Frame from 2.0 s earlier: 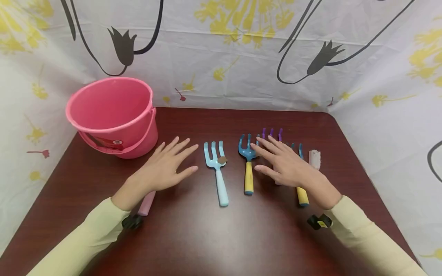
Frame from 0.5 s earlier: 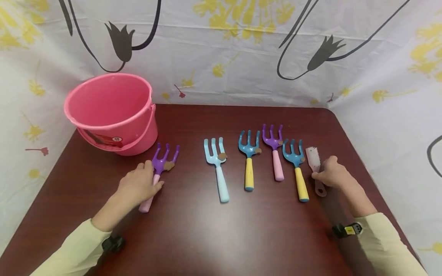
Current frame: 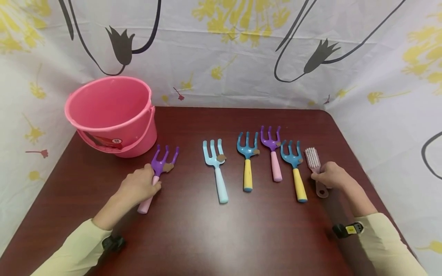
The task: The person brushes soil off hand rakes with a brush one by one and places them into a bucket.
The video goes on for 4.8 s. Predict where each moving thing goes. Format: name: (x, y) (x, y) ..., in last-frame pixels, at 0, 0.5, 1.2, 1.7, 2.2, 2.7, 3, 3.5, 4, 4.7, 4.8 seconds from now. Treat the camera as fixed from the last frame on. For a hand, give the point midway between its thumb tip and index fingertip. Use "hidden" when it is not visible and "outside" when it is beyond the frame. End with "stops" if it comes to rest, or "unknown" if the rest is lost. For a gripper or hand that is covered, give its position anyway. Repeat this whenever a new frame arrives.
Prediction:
purple hand rake with pink handle: (156, 179) (156, 179) (156, 179) (161, 173) (179, 151) (199, 152) (202, 150) (208, 150) (209, 144) (203, 145) (202, 145)
pink brush with white bristles: (316, 172) (315, 162) (312, 147) (305, 148) (284, 136) (230, 139) (223, 139) (221, 141) (225, 132) (237, 126) (237, 127)
left hand: (159, 181) (160, 180) (162, 180) (165, 179) (188, 155) (209, 151) (213, 150) (218, 149) (219, 145) (214, 147) (213, 148)

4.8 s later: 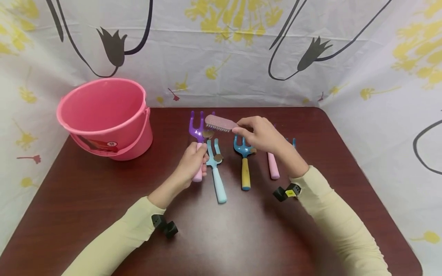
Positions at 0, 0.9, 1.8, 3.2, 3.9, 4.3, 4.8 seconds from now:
purple hand rake with pink handle: (200, 146) (205, 149) (201, 148) (189, 151) (181, 152) (158, 137) (136, 124)
pink brush with white bristles: (233, 126) (215, 142) (228, 132) (235, 129) (239, 132) stops
left hand: (210, 148) (215, 148) (211, 149) (201, 153) (193, 155) (174, 141) (152, 127)
right hand: (236, 131) (226, 147) (232, 136) (240, 133) (245, 137) stops

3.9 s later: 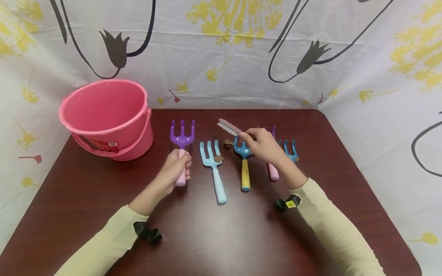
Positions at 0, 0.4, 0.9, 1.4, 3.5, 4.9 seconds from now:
purple hand rake with pink handle: (182, 153) (159, 137) (138, 124) (113, 117) (107, 128) (108, 129)
pink brush with white bristles: (239, 133) (240, 133) (240, 134) (243, 133) (249, 132) (255, 131)
left hand: (193, 155) (174, 142) (153, 127) (131, 118) (124, 124) (204, 159)
right hand: (245, 138) (245, 137) (246, 138) (249, 139) (254, 138) (260, 138)

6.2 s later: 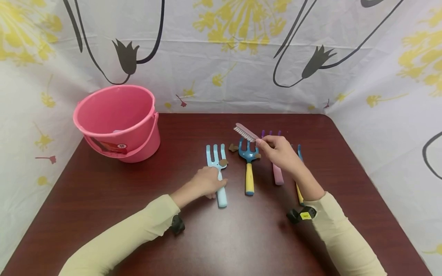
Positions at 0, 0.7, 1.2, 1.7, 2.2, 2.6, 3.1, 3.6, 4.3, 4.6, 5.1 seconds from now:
light blue hand rake: (220, 176) (210, 163) (205, 151) (210, 153) stops
pink brush with white bristles: (256, 139) (256, 139) (247, 141) (230, 143) (220, 146) (229, 144) (224, 149) (221, 152) (233, 143) (224, 149) (220, 149)
left hand: (226, 184) (218, 167) (215, 154) (220, 156) (222, 157) stops
right hand: (261, 144) (262, 145) (253, 146) (234, 148) (227, 151) (234, 150) (231, 157) (230, 158) (236, 147) (231, 155) (226, 155)

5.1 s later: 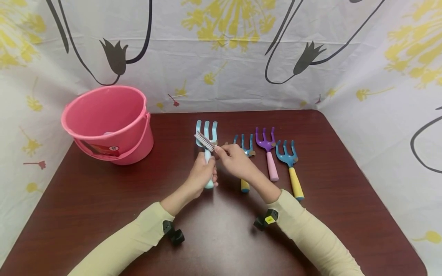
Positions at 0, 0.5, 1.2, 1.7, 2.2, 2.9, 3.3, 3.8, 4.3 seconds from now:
light blue hand rake: (207, 154) (209, 154) (211, 154) (210, 158) (201, 158) (201, 156) (196, 152) stops
pink brush with white bristles: (215, 148) (221, 143) (216, 146) (221, 134) (231, 136) (239, 136) (235, 135) (225, 137) (215, 143)
left hand: (218, 158) (220, 158) (222, 158) (220, 162) (212, 162) (213, 159) (200, 154) (200, 158) (200, 159)
right hand: (221, 154) (226, 149) (222, 152) (225, 141) (235, 142) (244, 143) (240, 141) (227, 144) (220, 147)

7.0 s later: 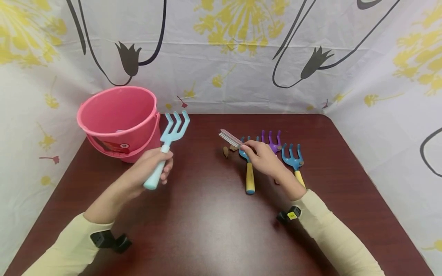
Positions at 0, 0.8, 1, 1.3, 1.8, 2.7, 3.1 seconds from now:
light blue hand rake: (165, 150) (119, 118) (118, 116) (121, 115) (130, 120) (134, 126) hidden
pink brush with white bristles: (241, 145) (243, 144) (244, 144) (245, 142) (251, 140) (257, 140) (259, 139)
left hand: (176, 159) (134, 123) (132, 120) (130, 114) (134, 115) (128, 112) (152, 107)
right hand: (245, 148) (246, 147) (248, 147) (250, 146) (255, 144) (261, 142) (264, 142)

